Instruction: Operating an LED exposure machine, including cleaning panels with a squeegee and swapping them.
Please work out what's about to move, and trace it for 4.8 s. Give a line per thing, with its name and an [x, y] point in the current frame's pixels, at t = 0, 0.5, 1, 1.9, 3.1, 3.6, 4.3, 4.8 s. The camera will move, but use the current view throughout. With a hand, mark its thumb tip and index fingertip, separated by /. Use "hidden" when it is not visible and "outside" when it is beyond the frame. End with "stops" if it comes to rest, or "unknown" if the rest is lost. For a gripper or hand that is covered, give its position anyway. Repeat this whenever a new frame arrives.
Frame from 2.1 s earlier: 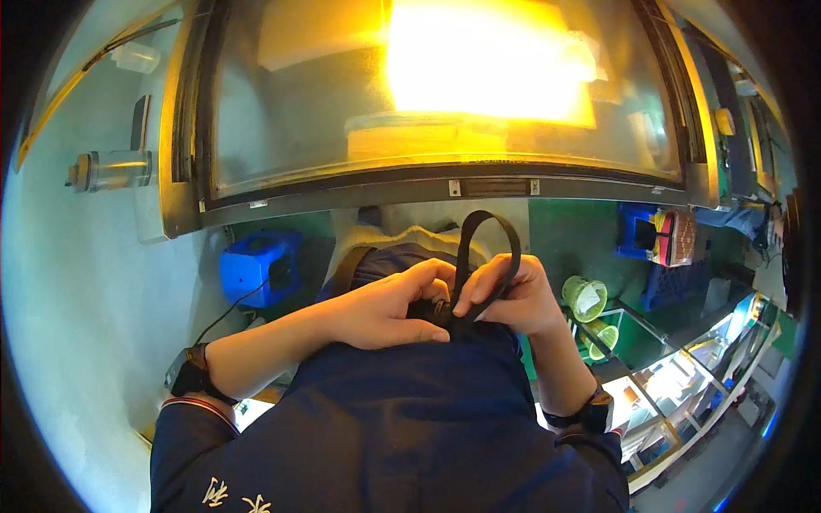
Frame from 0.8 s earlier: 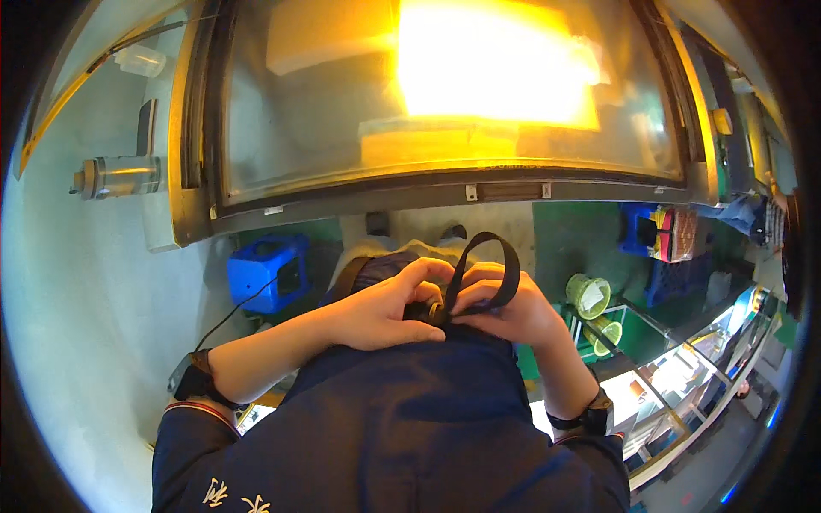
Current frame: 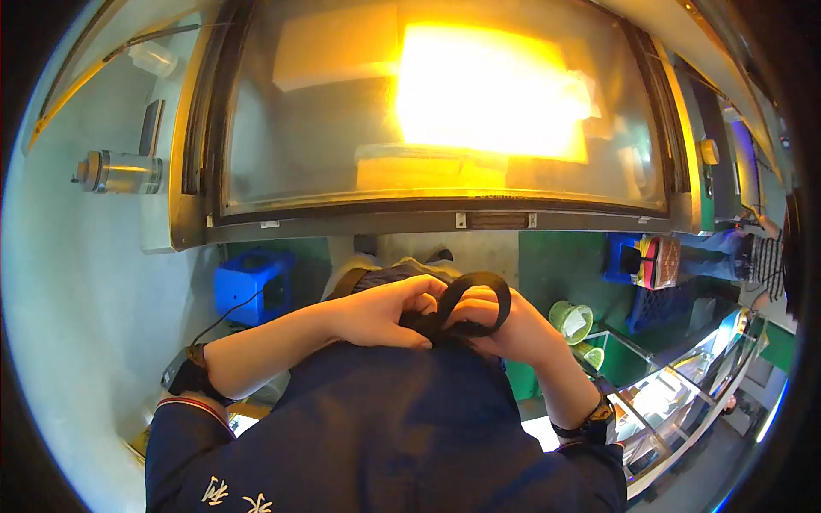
left hand: [427, 352]/[453, 302] [425, 352]/[440, 322] [426, 350]/[434, 321] [428, 341]/[433, 316] [430, 350]/[440, 323] [434, 344]/[445, 320] [437, 336]/[444, 316] [433, 336]/[438, 311]
right hand: [456, 340]/[446, 325] [454, 341]/[446, 321] [447, 351]/[437, 341] [449, 329]/[445, 319] [459, 345]/[451, 331] [453, 343]/[446, 325] stops

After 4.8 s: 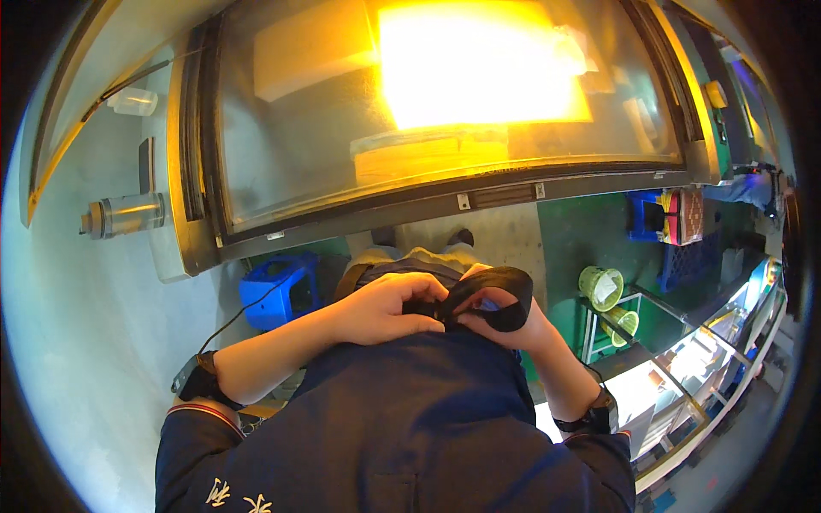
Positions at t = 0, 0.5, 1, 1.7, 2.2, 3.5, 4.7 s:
left hand: [439, 329]/[443, 301] [440, 336]/[450, 301] [439, 341]/[438, 308] [435, 336]/[434, 312] [436, 334]/[452, 297] [400, 223]/[410, 244] [239, 139]/[260, 149]
right hand: [457, 323]/[454, 311] [436, 330]/[421, 270] [457, 329]/[458, 320] [469, 315]/[472, 308] [452, 313]/[459, 298] [417, 321]/[415, 288] [412, 324]/[415, 289]

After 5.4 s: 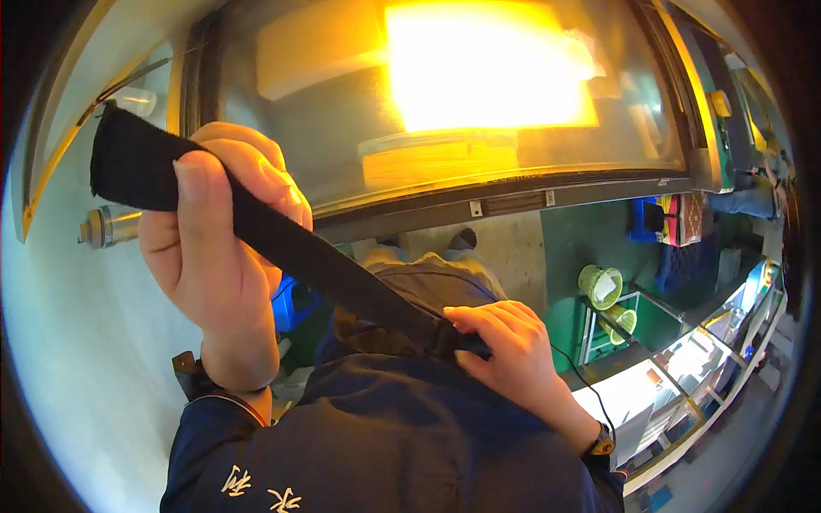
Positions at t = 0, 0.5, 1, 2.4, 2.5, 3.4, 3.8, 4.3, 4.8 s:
left hand: [164, 168]/[256, 184] [208, 143]/[291, 167] [424, 341]/[430, 305] [448, 356]/[450, 333] [449, 355]/[451, 334] [461, 345]/[464, 334] [461, 331]/[463, 328] [463, 326]/[466, 323] [445, 335]/[443, 333]
right hand: [462, 352]/[453, 319] [475, 365]/[471, 352] [476, 349]/[476, 333] [471, 343]/[471, 333] [471, 342]/[471, 333] [487, 347]/[483, 339] [476, 336]/[470, 337] [462, 346]/[461, 341] [441, 339]/[447, 332]

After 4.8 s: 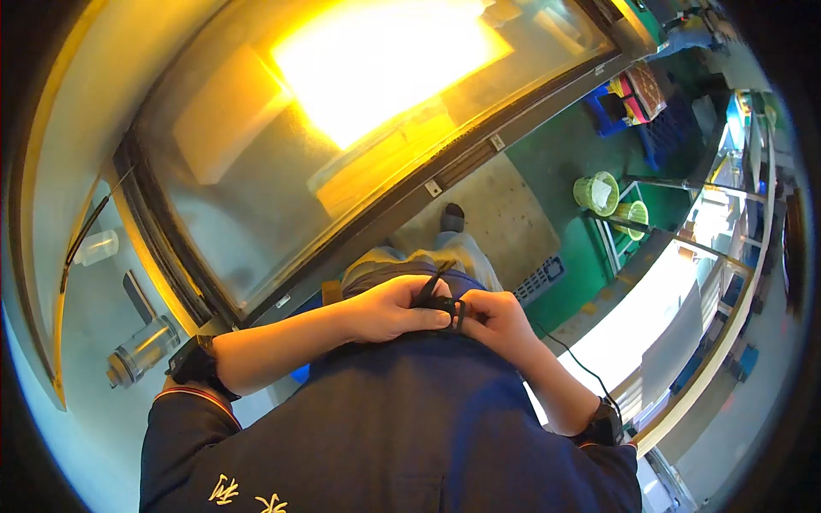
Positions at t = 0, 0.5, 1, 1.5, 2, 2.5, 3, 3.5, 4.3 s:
left hand: [449, 321]/[448, 319] [421, 332]/[426, 303] [383, 323]/[386, 292] [352, 338]/[341, 326] [395, 368]/[408, 325] [409, 313]/[414, 321] [411, 299]/[416, 314] [388, 301]/[406, 300] [392, 320]/[403, 294]
right hand: [452, 324]/[456, 315] [428, 326]/[430, 309] [414, 341]/[412, 327] [416, 344]/[418, 332] [414, 342]/[419, 330] [412, 311]/[432, 296] [405, 331]/[424, 306] [401, 311]/[414, 307] [396, 330]/[405, 317]

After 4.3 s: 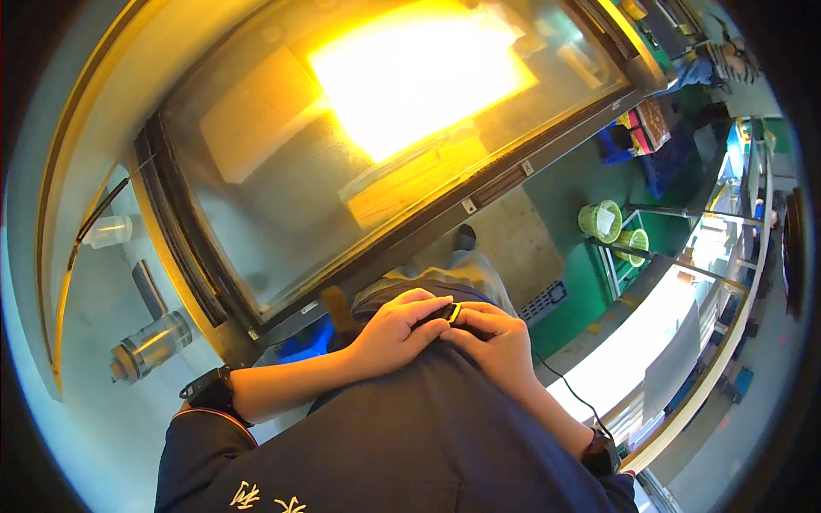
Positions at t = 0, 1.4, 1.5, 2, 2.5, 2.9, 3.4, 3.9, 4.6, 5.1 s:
gray perforated panel: hidden hidden hidden hidden hidden hidden hidden [609, 482] [582, 488] [556, 457]
left hand: [441, 324]/[450, 300] [360, 317]/[365, 310] [337, 305]/[338, 301] [388, 323]/[388, 313] [400, 329]/[395, 324] [405, 339]/[402, 327] [405, 347]/[395, 329] [380, 317]/[389, 307] [406, 283]/[413, 281] [439, 324]/[440, 317]
right hand: [446, 334]/[452, 322] [409, 331]/[417, 328] [409, 335]/[419, 330] [413, 345]/[423, 337] [415, 351]/[426, 342] [415, 355]/[428, 349] [412, 363]/[432, 359] [391, 333]/[393, 302] [614, 406]/[626, 408] [571, 485]/[582, 482]

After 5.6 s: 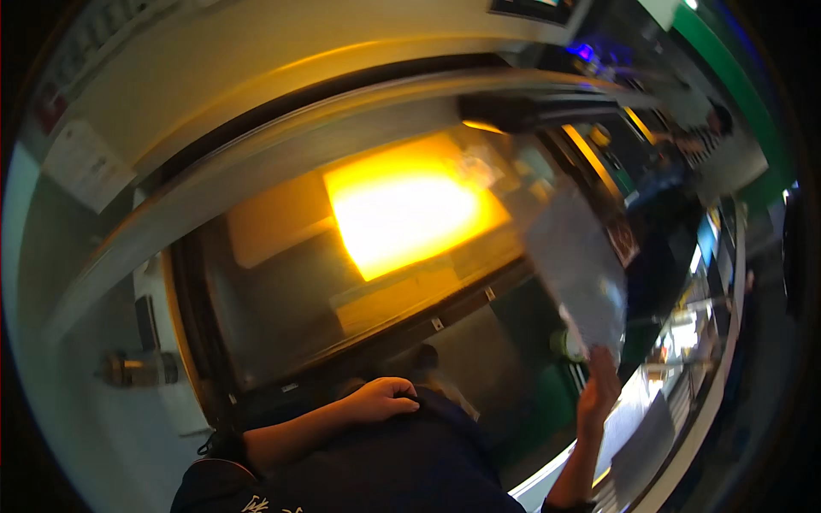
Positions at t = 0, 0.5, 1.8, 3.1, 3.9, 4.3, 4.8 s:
gray perforated panel: [577, 267] [346, 226] [322, 218] stops
exposure machine lid with metal frame and black handle: [353, 128] [353, 128] [340, 245] [373, 254] [379, 272] stops
yellow squeegee: hidden hidden hidden hidden hidden [508, 337] [604, 294]
left hand: [417, 406]/[414, 403] [421, 420]/[419, 421] [378, 438]/[383, 404] [403, 401]/[412, 380] [450, 423]/[450, 416] [422, 369]/[415, 361] [513, 367]/[521, 360]
right hand: [595, 373]/[591, 355] [407, 282]/[397, 269] [490, 344]/[504, 324] [476, 368]/[469, 350] [448, 325]/[445, 316] [522, 347]/[516, 343] [588, 352]/[589, 343]

